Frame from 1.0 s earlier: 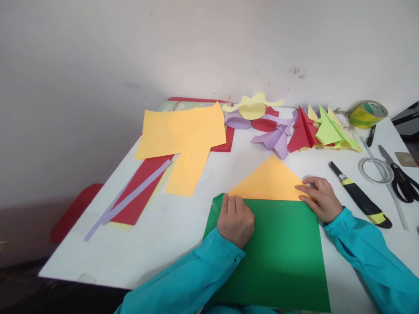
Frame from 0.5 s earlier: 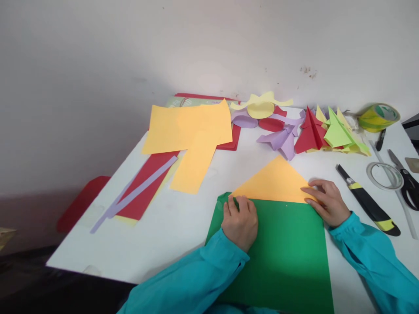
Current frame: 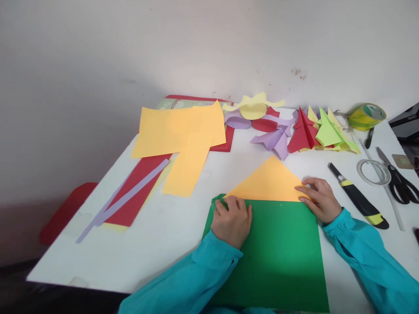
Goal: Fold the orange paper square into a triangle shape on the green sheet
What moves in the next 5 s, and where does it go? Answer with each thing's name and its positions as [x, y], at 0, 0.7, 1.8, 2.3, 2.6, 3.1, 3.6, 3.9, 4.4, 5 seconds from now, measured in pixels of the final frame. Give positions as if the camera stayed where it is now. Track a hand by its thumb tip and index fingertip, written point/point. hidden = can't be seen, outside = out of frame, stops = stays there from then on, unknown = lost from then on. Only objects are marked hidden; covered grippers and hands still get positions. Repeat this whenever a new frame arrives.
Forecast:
orange paper triangle: [270, 182] [270, 180] [289, 173] [290, 173] [288, 176] [287, 182] [266, 181] [264, 179] [262, 175] [259, 170]
left hand: [247, 204]/[235, 198] [263, 196]/[267, 192] [286, 201]/[297, 196] [282, 199]/[293, 193] [286, 202]/[295, 199] [282, 208]/[289, 202] [269, 206]/[270, 207] [266, 203]/[268, 204] [262, 195]/[266, 197] [258, 190]/[261, 192]
right hand: [302, 197]/[296, 189] [294, 199]/[290, 197] [306, 200]/[293, 188] [307, 198]/[294, 186] [297, 195]/[290, 190] [293, 202]/[285, 197] [285, 205]/[281, 203] [294, 202]/[292, 202] [307, 192]/[307, 193] [320, 187]/[317, 184]

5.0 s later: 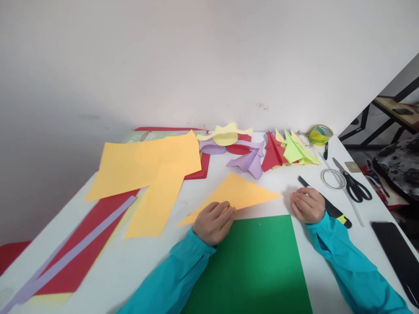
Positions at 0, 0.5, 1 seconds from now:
orange paper triangle: [234, 193] [250, 201] [257, 200]
left hand: [234, 213]/[237, 215] [253, 228]/[255, 227] [249, 220]/[249, 223]
right hand: [291, 199]/[287, 198] [261, 224]/[254, 221] [268, 218]/[262, 215]

